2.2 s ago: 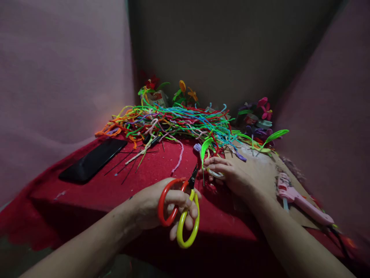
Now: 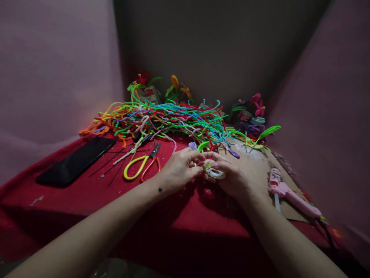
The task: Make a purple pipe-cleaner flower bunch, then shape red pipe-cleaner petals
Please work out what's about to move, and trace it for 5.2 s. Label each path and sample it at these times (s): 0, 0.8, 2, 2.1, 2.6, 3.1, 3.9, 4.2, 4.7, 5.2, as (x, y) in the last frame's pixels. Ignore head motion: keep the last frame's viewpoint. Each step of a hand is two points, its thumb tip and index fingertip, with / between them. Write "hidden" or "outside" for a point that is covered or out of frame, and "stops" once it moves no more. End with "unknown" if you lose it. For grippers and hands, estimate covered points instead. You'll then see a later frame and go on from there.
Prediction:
left hand: (205, 167)/(207, 164) (202, 166)/(204, 165) (206, 170)/(208, 178) (207, 174)/(209, 177) (203, 174)/(203, 183) (203, 176)/(206, 180) (202, 178)/(205, 184) (203, 177)/(205, 182) (204, 177)/(205, 184) (202, 153)/(204, 157)
right hand: (212, 166)/(205, 159) (214, 167)/(205, 155) (213, 164)/(204, 172) (213, 164)/(205, 170) (209, 165)/(204, 176) (210, 166)/(203, 174) (209, 168)/(202, 174) (211, 168)/(203, 175) (211, 168)/(203, 174) (219, 165)/(207, 161)

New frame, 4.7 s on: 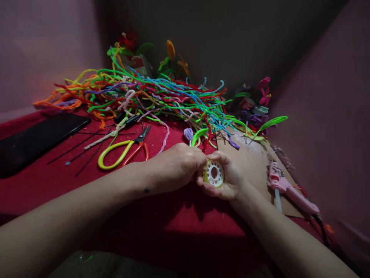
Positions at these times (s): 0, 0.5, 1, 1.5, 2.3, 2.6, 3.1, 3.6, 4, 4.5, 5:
small roll of tape: (214, 173) (216, 166) (227, 169) (226, 170) (226, 171) (225, 171) (224, 170) (220, 168) (214, 169) (213, 171) (209, 164)
left hand: (202, 170)/(202, 179) (202, 141)/(204, 146) (216, 170)/(222, 176) (216, 171)/(219, 172) (218, 173)/(222, 171) (217, 172)/(222, 171) (220, 168)/(217, 173) (210, 167)/(216, 166) (197, 167)/(190, 180) (202, 164)/(200, 168) (196, 157)/(189, 162)
right hand: (209, 159)/(200, 167) (223, 157)/(207, 151) (238, 162)/(213, 143) (237, 166)/(214, 145) (236, 164)/(212, 145) (235, 164)/(212, 145) (234, 165)/(213, 146) (225, 157)/(208, 146) (217, 159)/(204, 154) (216, 163)/(203, 156) (204, 170)/(209, 145)

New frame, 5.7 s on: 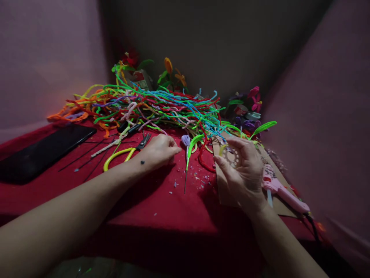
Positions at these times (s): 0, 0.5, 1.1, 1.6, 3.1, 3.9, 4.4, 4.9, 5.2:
small roll of tape: (230, 156) (231, 161) (231, 167) stops
purple pipe-cleaner flower with green leaf: (188, 146) (186, 144) (187, 125) (195, 116) (187, 124) (190, 126) (212, 119) (224, 122) (223, 120)
left hand: (184, 151)/(177, 158) (188, 160)/(183, 166) (193, 148)/(182, 154) (190, 145)/(188, 150) (192, 147)/(194, 146) (183, 145)/(195, 139) (148, 106)/(161, 101) (198, 158)/(196, 161) (196, 152)/(194, 159)
right hand: (218, 157)/(228, 142) (221, 157)/(227, 150) (187, 163)/(183, 166) (182, 157)/(176, 161) (184, 149)/(178, 159) (187, 150)/(184, 163) (197, 143)/(193, 144) (201, 143)/(200, 144) (200, 143)/(197, 137)

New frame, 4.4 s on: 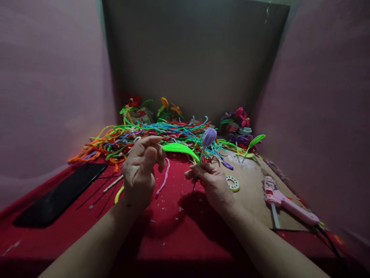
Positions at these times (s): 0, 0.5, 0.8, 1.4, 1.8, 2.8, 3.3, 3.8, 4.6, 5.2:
purple pipe-cleaner flower with green leaf: (205, 145) (215, 146) (214, 144) (209, 158) (189, 163) (183, 161) (190, 167) (188, 164) (173, 146) (195, 169)
left hand: (153, 149)/(162, 142) (198, 181)/(197, 184) (195, 176)/(194, 182) (191, 168)/(190, 160) (190, 181)/(187, 151) (176, 163)/(177, 157) (183, 166)/(185, 162) (185, 161)/(184, 158) (179, 153)/(183, 150) (192, 175)/(197, 170)
right hand: (195, 168)/(192, 169) (198, 166)/(198, 167) (198, 168)/(194, 161) (201, 166)/(197, 167) (196, 170)/(193, 175) (196, 170)/(192, 177) (194, 174)/(189, 171) (194, 174)/(188, 170) (188, 184)/(191, 168) (200, 176)/(200, 158)

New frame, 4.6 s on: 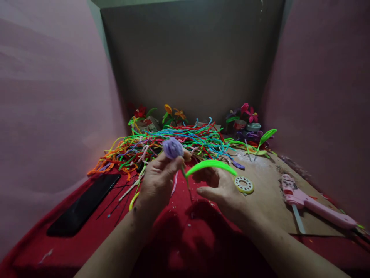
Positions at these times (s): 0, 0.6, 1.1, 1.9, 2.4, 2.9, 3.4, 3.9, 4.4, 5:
purple pipe-cleaner flower with green leaf: (176, 153) (202, 173) (202, 173) (199, 171) (200, 170) (192, 169) (192, 165) (190, 163) (193, 157) (187, 156)
pink hot glue gun: (299, 198) (299, 198) (299, 198) (299, 198) (305, 200) (297, 197) (349, 187) (310, 215) (312, 150) (242, 160)
left hand: (183, 159)/(187, 155) (199, 180)/(204, 174) (199, 182)/(202, 169) (198, 178)/(200, 168) (201, 179)/(202, 167) (195, 178)/(196, 165) (194, 172)/(195, 160) (193, 171)/(193, 158) (195, 164)/(198, 153) (189, 159)/(189, 153)
right hand: (196, 190)/(198, 173) (207, 181)/(205, 162) (207, 178)/(205, 168) (208, 176)/(207, 162) (320, 206)/(301, 178) (310, 204)/(298, 177) (336, 195)/(330, 189) (299, 224)/(287, 215) (302, 166)/(280, 156) (229, 171)/(221, 154)

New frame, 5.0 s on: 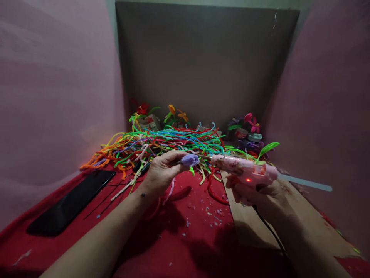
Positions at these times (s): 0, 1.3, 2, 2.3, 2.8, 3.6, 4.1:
pink hot glue gun: (250, 173) (241, 177) (247, 176) (242, 178) (240, 180) stops
right hand: (234, 183)/(226, 163) (230, 190)/(219, 166) (234, 189)/(222, 165) (231, 192)/(221, 166) (229, 193)/(220, 169) (227, 195)/(218, 170) (228, 197)/(219, 172)

